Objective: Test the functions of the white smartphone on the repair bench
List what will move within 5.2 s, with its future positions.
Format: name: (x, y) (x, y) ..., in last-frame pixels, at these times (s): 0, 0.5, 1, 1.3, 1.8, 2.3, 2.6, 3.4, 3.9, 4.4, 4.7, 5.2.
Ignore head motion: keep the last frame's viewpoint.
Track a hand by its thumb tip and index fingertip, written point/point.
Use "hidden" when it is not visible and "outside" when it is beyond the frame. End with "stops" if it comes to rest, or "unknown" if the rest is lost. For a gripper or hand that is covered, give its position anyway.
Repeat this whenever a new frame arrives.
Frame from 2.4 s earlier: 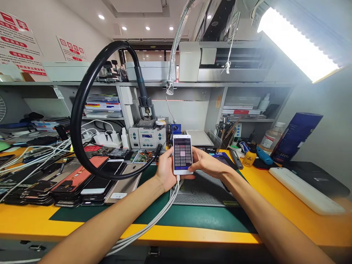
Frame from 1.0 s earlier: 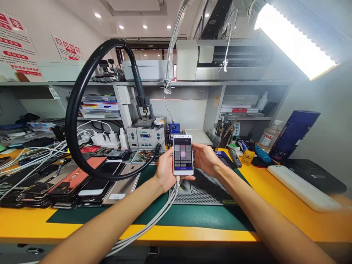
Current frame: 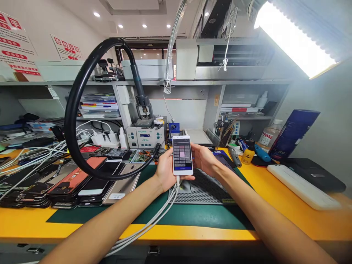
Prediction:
left hand: (176, 148)/(191, 151) (176, 148)/(191, 152) (176, 147)/(191, 151) (176, 147)/(191, 152) (178, 148)/(191, 151) (185, 155)/(189, 153) (185, 155)/(189, 153) (189, 162)/(189, 156) (190, 166)/(189, 157) (189, 166)/(190, 155) (189, 163)/(190, 155) (182, 150)/(192, 153)

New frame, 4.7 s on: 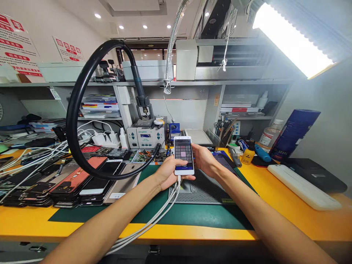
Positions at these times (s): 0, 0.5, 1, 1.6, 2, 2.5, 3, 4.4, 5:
left hand: (189, 163)/(189, 155) (182, 150)/(192, 153) (177, 146)/(192, 153) (179, 148)/(193, 153) (179, 148)/(193, 156) (180, 148)/(193, 155) (180, 148)/(192, 158) (176, 147)/(190, 152) (173, 146)/(189, 150)
right hand: (190, 143)/(180, 148) (190, 144)/(181, 149) (190, 143)/(180, 151) (184, 144)/(183, 156) (190, 141)/(182, 152) (188, 142)/(181, 151) (193, 141)/(181, 148) (185, 157)/(179, 154) (190, 167)/(179, 155)

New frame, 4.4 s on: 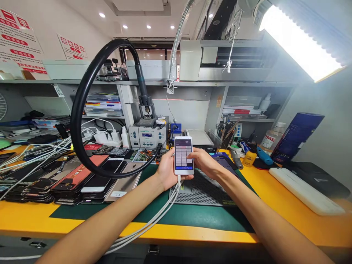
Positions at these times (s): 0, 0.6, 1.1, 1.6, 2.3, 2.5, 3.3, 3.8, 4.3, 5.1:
right hand: (187, 158)/(181, 154) (191, 168)/(181, 155) (185, 151)/(182, 150) (190, 142)/(184, 154) (196, 138)/(182, 146) (193, 140)/(181, 147) (186, 150)/(181, 152) (187, 161)/(183, 155) (190, 143)/(182, 152) (191, 142)/(180, 147)

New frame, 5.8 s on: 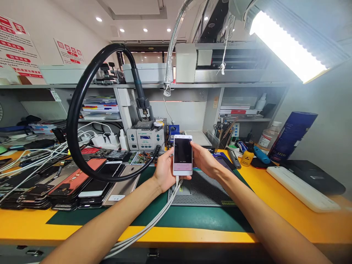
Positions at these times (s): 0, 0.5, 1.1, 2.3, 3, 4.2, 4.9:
white smartphone: (183, 155) (183, 156) (183, 156) (183, 156) (183, 156) (183, 156) (176, 151)
left hand: (175, 148)/(190, 152) (175, 148)/(190, 152) (175, 148)/(191, 151) (175, 148)/(190, 151) (176, 148)/(191, 151) (176, 149)/(190, 152) (171, 146)/(185, 145)
right hand: (190, 142)/(178, 147) (190, 142)/(178, 145) (190, 142)/(178, 145) (190, 142)/(178, 146) (190, 142)/(177, 147) (190, 141)/(177, 148) (186, 166)/(176, 150)

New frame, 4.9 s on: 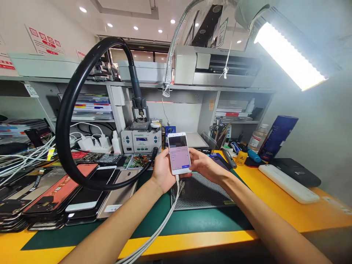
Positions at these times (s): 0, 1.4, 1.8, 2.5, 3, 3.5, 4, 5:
right hand: (191, 169)/(179, 152) (183, 172)/(180, 153) (183, 171)/(180, 152) (183, 169)/(181, 153) stops

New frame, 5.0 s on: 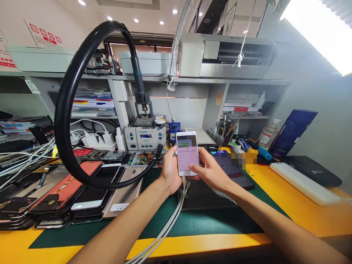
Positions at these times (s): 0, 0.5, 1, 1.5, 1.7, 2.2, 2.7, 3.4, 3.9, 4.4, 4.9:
right hand: (189, 166)/(188, 151) (189, 166)/(188, 152) (190, 166)/(188, 151) (193, 164)/(189, 153) (195, 159)/(189, 154) (195, 157)/(188, 153) (196, 164)/(189, 154) (189, 170)/(187, 152) (192, 169)/(188, 154) (193, 166)/(189, 155) (193, 164)/(189, 155)

